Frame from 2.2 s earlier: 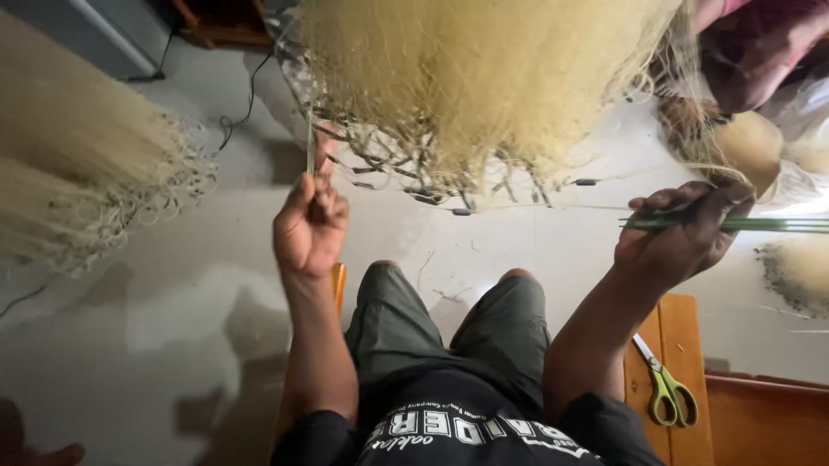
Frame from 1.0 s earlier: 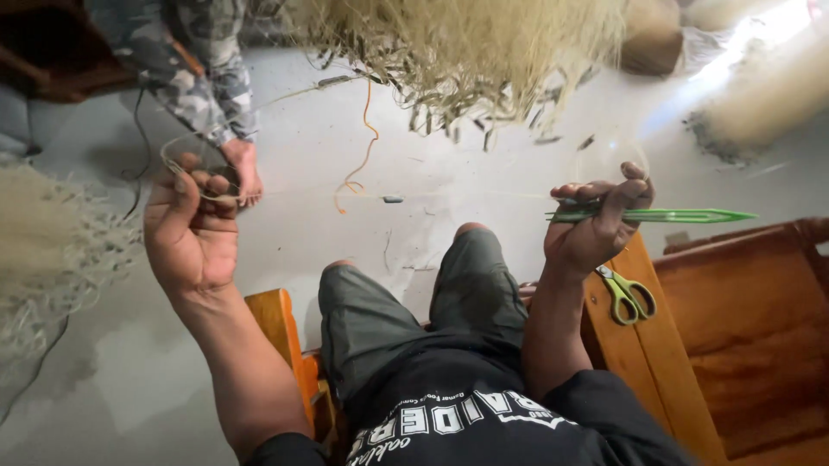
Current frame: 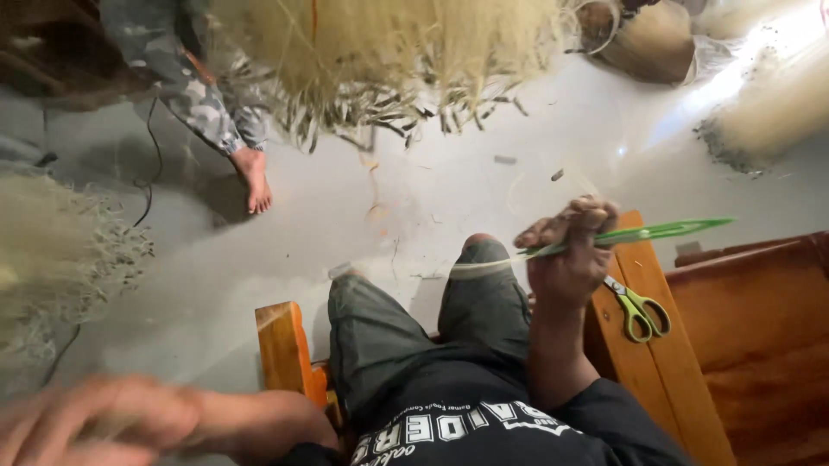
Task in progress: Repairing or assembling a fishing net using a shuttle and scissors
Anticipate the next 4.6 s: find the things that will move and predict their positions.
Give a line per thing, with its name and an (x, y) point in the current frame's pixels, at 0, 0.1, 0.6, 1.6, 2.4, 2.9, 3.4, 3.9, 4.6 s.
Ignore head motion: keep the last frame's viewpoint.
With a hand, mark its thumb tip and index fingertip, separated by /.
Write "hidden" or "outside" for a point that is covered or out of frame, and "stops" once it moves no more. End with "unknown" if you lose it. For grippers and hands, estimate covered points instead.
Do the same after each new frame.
green netting shuttle: (628, 236) (611, 232) (638, 231) (429, 212) (531, 243) (544, 244) (681, 274) (651, 298) (542, 290)
green-handled scissors: (633, 306) (633, 306) (633, 306) (633, 306) (633, 306) (633, 306) (633, 306) (635, 289) (527, 287)
fishing net line with sinkers: (341, 271) (344, 316) (378, 234) (351, 295) (430, 246) (449, 246) (388, 262) (399, 290) (441, 268)
left hand: (57, 422)/(7, 457) (73, 374)/(27, 394) (177, 262)/(161, 247) (175, 346)/(143, 312) (345, 220)/(369, 205) (429, 248)/(430, 237) (399, 262)/(381, 259) (408, 292)/(387, 286) (450, 270)/(437, 264)
right hand: (597, 210)/(579, 202) (587, 211)/(569, 202) (620, 205)/(604, 194) (410, 237)/(370, 221) (476, 237)/(469, 226) (490, 240)/(477, 234) (658, 293)/(663, 281) (646, 311)/(668, 288) (516, 298)/(528, 250)

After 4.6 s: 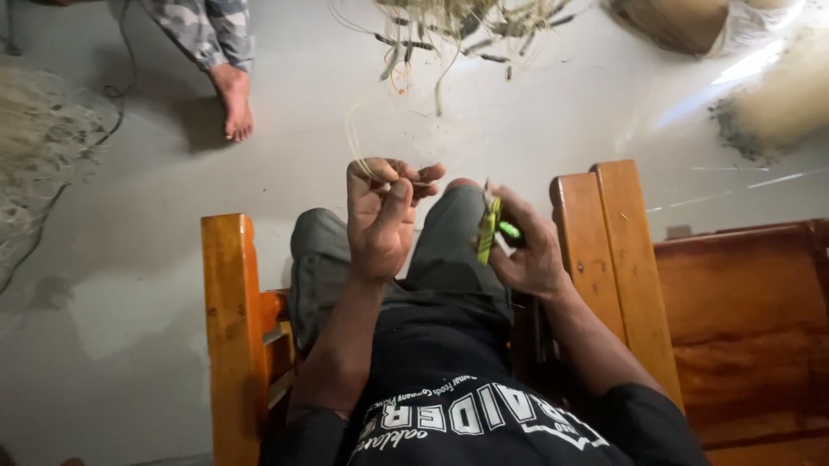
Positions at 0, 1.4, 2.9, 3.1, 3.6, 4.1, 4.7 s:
green netting shuttle: (508, 230) (590, 222) (601, 282) (686, 339) (529, 317) (603, 259) (630, 276)
green-handled scissors: (490, 223) (579, 237) (600, 283) (720, 373) (547, 330) (595, 289) (611, 305)
fishing net line with sinkers: (392, 183) (397, 257) (440, 276) (462, 273) (461, 295) (447, 282) (450, 288)
left hand: (402, 185)/(389, 179) (403, 263)/(391, 254) (454, 282)/(454, 277) (470, 279)/(472, 268) (459, 296)/(478, 277) (453, 293)/(460, 267) (466, 287)/(467, 277)
right hand: (479, 238)/(498, 185) (561, 218)/(608, 184) (578, 274)/(600, 229) (560, 299)/(631, 267) (482, 294)/(523, 281) (477, 273)/(532, 231) (490, 278)/(551, 241)

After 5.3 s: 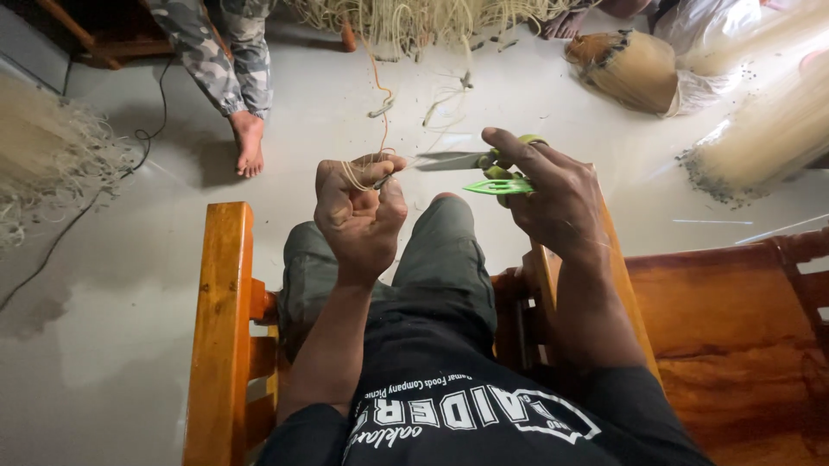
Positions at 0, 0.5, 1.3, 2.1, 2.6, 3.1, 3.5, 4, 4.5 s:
green netting shuttle: (503, 188) (492, 186) (487, 186) (477, 181) (478, 186) (476, 191) (478, 193) (476, 196) (491, 193)
green-handled scissors: (490, 160) (480, 161) (468, 164) (462, 163) (462, 166) (458, 170) (457, 172) (455, 174) (467, 164)
right hand: (504, 170)/(488, 131) (495, 165)/(479, 135) (495, 172)/(470, 138) (480, 182)/(457, 136) (484, 180)/(457, 139) (482, 184)/(454, 144) (480, 188)/(452, 147) (479, 190)/(449, 150) (464, 177)/(458, 146)

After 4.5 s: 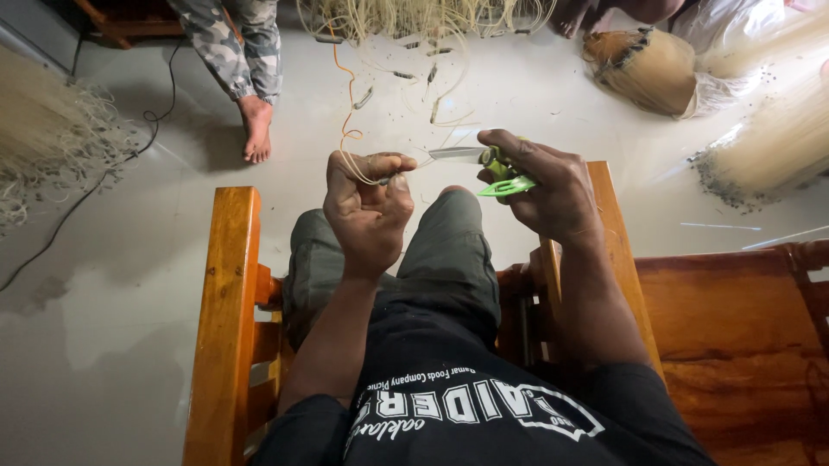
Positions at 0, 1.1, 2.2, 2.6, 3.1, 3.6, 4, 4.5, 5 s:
green netting shuttle: (509, 188) (501, 191) (595, 226) (665, 121) (610, 116) (709, 120) (719, 178) hidden hidden
green-handled scissors: (490, 157) (484, 159) (581, 232) stops
fishing net line with sinkers: (387, 180) (386, 177) (319, 115) (336, 120) (447, 131) (418, 138) (384, 138) (380, 135) (371, 125)
left hand: (405, 176)/(396, 169) (410, 180)/(401, 168) (333, 113)/(323, 107) (354, 118)/(349, 115) (491, 200)/(466, 134) (462, 187)/(433, 143) (413, 173)/(386, 142) (407, 170)/(383, 137) (402, 159)/(370, 121)
right hand: (482, 171)/(478, 138) (478, 174)/(473, 138) (613, 260)/(608, 259) (650, 153)/(641, 156) (666, 136)/(569, 107) (725, 133)/(664, 101) (773, 172)/(801, 117) unknown

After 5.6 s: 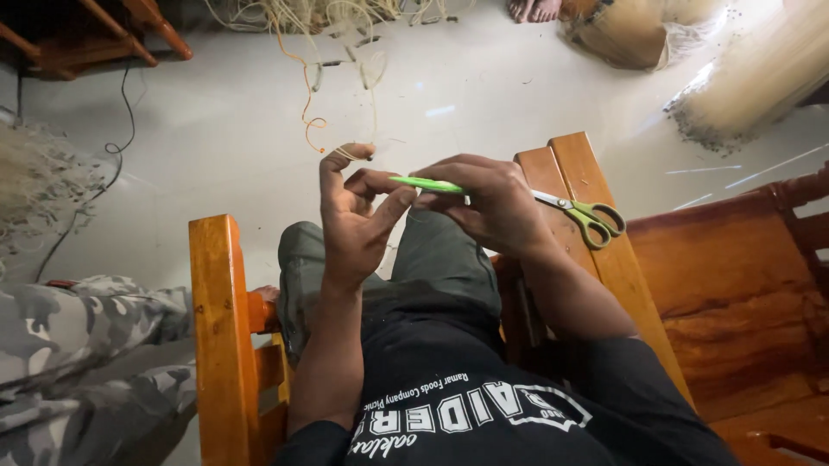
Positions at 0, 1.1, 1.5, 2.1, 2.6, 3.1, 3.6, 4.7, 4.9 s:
green netting shuttle: (434, 185) (463, 157) (416, 149) (367, 128) (390, 119) (398, 111) (407, 110) (365, 139) (342, 149)
fishing net line with sinkers: (359, 155) (314, 191) (312, 176) (315, 179) (315, 184) (318, 188) (319, 190) (294, 184) (305, 181)
left hand: (413, 191)/(367, 150) (302, 186)/(299, 183) (306, 164)/(305, 172) (335, 162)/(316, 180) (333, 166)/(310, 186) (334, 173)/(311, 190) (338, 180)/(315, 195) (320, 176)/(286, 195) (336, 175)/(305, 187)
right hand: (416, 205)/(414, 177) (439, 166)/(439, 168) (393, 164)/(391, 165) (350, 155)/(345, 153) (363, 156)/(365, 165) (366, 169)/(367, 168) (366, 168)/(365, 166) (380, 121)/(389, 117) (359, 144)/(352, 112)

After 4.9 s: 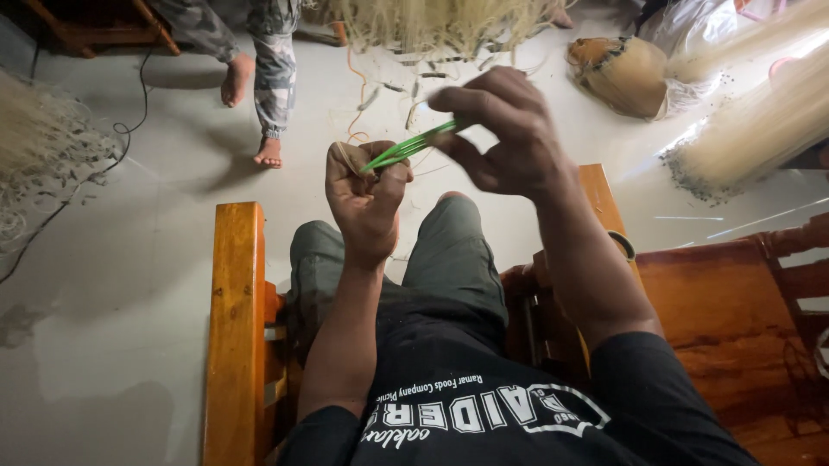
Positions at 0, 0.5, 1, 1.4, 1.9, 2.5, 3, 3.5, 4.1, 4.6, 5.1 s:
green netting shuttle: (417, 144) (390, 350) (424, 182) (516, 155) (646, 235) (429, 253) (415, 258) (458, 248) (486, 254) (452, 149) (419, 132)
fishing net line with sinkers: (369, 172) (372, 150) (371, 151) (376, 161) (359, 140) (357, 141) (351, 154) (300, 135) (282, 120) (336, 137) (363, 146)
left hand: (398, 170)/(368, 177) (403, 133)/(372, 154) (397, 148)/(363, 162) (408, 149)/(372, 171) (381, 122)/(354, 147) (384, 120)/(355, 144) (379, 142)/(345, 163) (318, 133)/(300, 136) (287, 127)/(272, 147) (348, 123)/(337, 140) (367, 137)/(358, 152)
right hand: (435, 141)/(431, 112) (424, 336)/(390, 337) (438, 191)/(427, 183) (504, 173)/(508, 130) (611, 238)/(599, 214) (422, 265)/(424, 279) (420, 269)/(429, 276) (449, 264)/(456, 277) (494, 260)/(505, 271) (475, 141)/(475, 126) (422, 142)/(436, 101)

